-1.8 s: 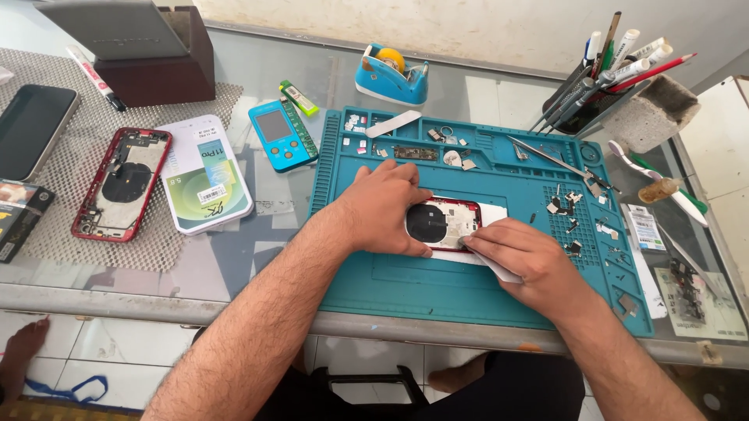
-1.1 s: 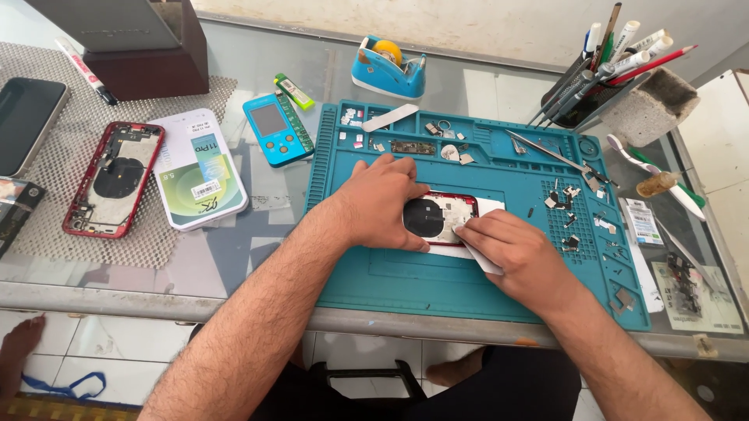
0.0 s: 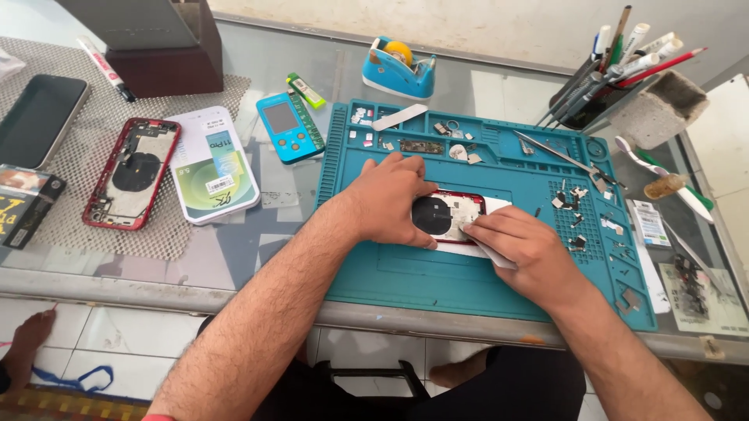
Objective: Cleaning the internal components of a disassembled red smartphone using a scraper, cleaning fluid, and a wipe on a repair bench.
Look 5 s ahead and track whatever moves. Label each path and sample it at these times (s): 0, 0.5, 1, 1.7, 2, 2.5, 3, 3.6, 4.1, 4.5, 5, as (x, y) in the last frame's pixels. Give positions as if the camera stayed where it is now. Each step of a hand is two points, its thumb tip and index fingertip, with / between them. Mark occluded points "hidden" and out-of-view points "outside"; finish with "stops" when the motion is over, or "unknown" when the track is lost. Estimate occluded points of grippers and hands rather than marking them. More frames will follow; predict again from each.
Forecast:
flat metal scraper: (491, 251) (491, 252) (498, 258) (488, 254) (498, 253) (495, 252) (500, 251) (494, 242) (517, 171) (519, 174) (505, 186)
right hand: (482, 235)/(466, 233) (479, 235)/(465, 233) (484, 238)/(465, 237) (483, 238)/(465, 234) (481, 236)/(465, 234) (482, 235)/(464, 232) (483, 233)/(468, 233) (480, 228)/(470, 228) (494, 179)/(489, 173) (497, 184)/(490, 178) (486, 200)/(482, 186)

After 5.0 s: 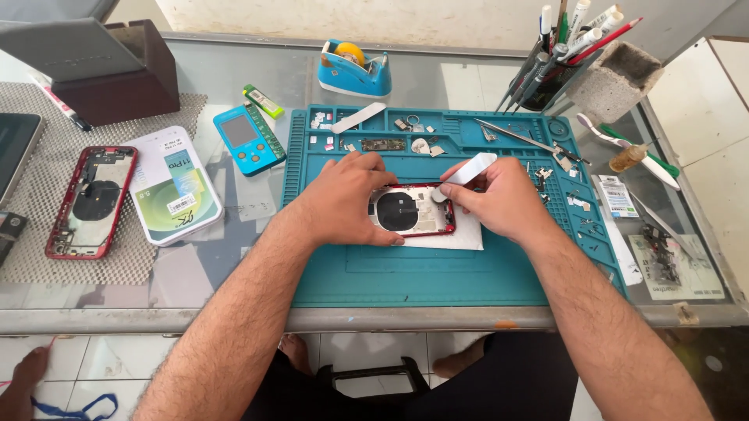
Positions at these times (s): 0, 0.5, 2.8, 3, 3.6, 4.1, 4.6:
left hand: (398, 242)/(395, 186) (400, 239)/(394, 188) (593, 241)/(549, 234) (587, 233)/(550, 230) (445, 134)/(451, 116) outside outside
right hand: (447, 191)/(443, 178) (435, 200)/(432, 192) unknown

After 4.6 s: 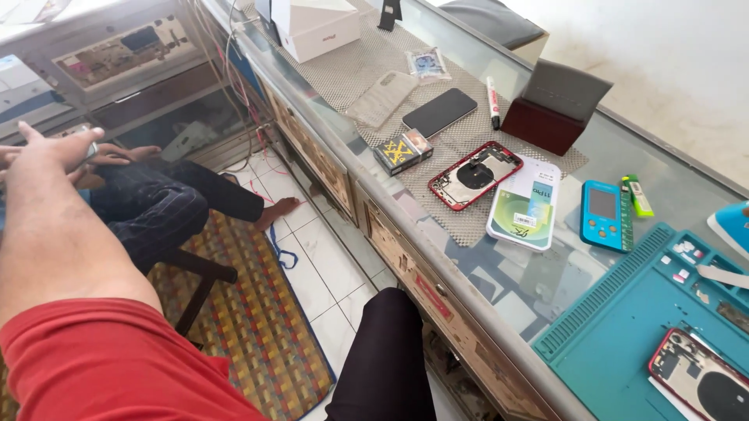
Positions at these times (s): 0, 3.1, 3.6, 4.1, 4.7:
white tissue wipe: hidden hidden hidden (643, 94) outside
right hand: (16, 253)/outside outside outside outside outside

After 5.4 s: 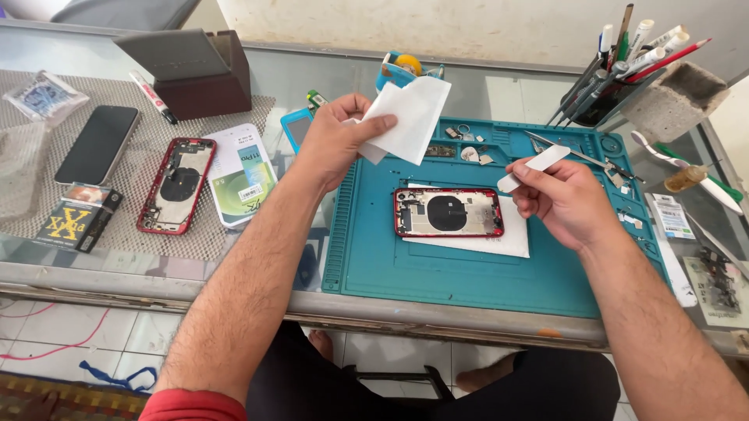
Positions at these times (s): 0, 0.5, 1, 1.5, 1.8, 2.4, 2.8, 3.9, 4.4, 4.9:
flat metal scraper: (534, 167) (539, 165) (537, 166) (535, 167) (536, 167) (538, 163) (518, 178) (513, 172) (511, 180) (523, 173)
white tissue wipe: (404, 119) (427, 137) (427, 121) (417, 148) (424, 165) (430, 151) (461, 171) (478, 180) (473, 196) (461, 170)
left hand: (392, 122)/(376, 120) (401, 136)/(411, 122) (405, 119)/(402, 122) (399, 142)/(413, 140) (414, 132)/(426, 151) (418, 150)/(422, 147) (444, 169)/(465, 156) (465, 169)/(479, 169) (467, 193)/(466, 180) (454, 157)/(463, 153)
right hand: (517, 171)/(512, 171) (523, 167)/(517, 165) (522, 167)/(511, 170) (520, 168)/(509, 172) (522, 168)/(512, 171) (525, 166)/(516, 169) (505, 182)/(497, 173) (491, 177)/(491, 171) (483, 186)/(489, 178) (497, 176)/(502, 172)

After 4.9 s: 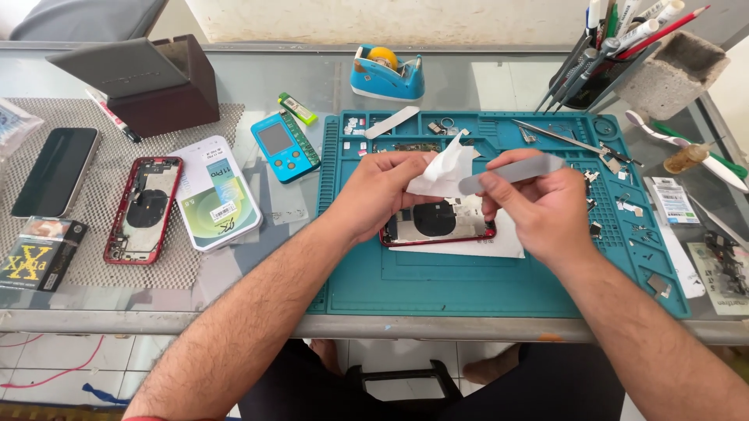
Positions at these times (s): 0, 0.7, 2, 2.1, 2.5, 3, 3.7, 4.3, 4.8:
flat metal scraper: (510, 173) (515, 164) (509, 185) (510, 184) (508, 187) (509, 185) (514, 180) (497, 193) (489, 202)
white tissue wipe: (445, 171) (420, 145) (346, 134) (320, 152) (318, 180) stops
blue handheld tester: (286, 146) (286, 146) (286, 146) (285, 147) (285, 151) (275, 136) (301, 143) (293, 147) (293, 147)
left hand: (435, 159)/(445, 152) (413, 162)/(420, 134) (329, 145)/(329, 147) (289, 166)/(273, 161) (306, 111)/(262, 146) (299, 124)/(260, 131) (322, 120)/(279, 131) (418, 253)/(406, 191) (416, 250)/(411, 192)
right hand: (482, 178)/(488, 172) (486, 168)/(492, 163) (492, 192)/(487, 192) (490, 192)/(487, 191) (489, 195)/(485, 193) (490, 195)/(487, 192) (495, 186)/(491, 187) (484, 197)/(480, 194) (475, 203)/(469, 205)

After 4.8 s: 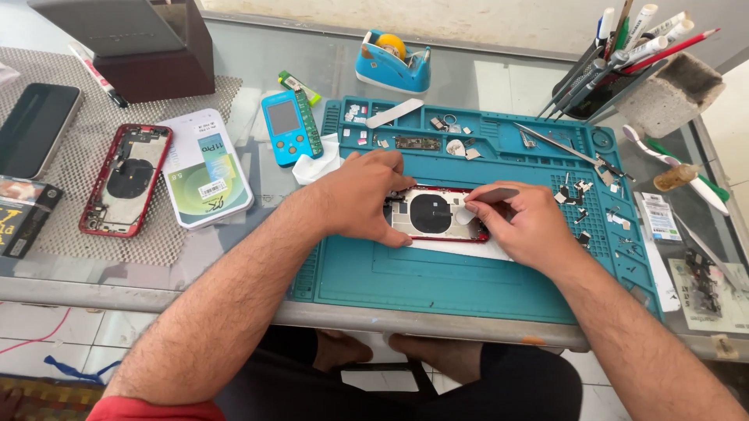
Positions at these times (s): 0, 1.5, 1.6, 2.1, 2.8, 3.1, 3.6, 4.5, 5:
flat metal scraper: (487, 202) (483, 202) (487, 201) (484, 202) (488, 202) (501, 208) (502, 208) (498, 213) (496, 215)

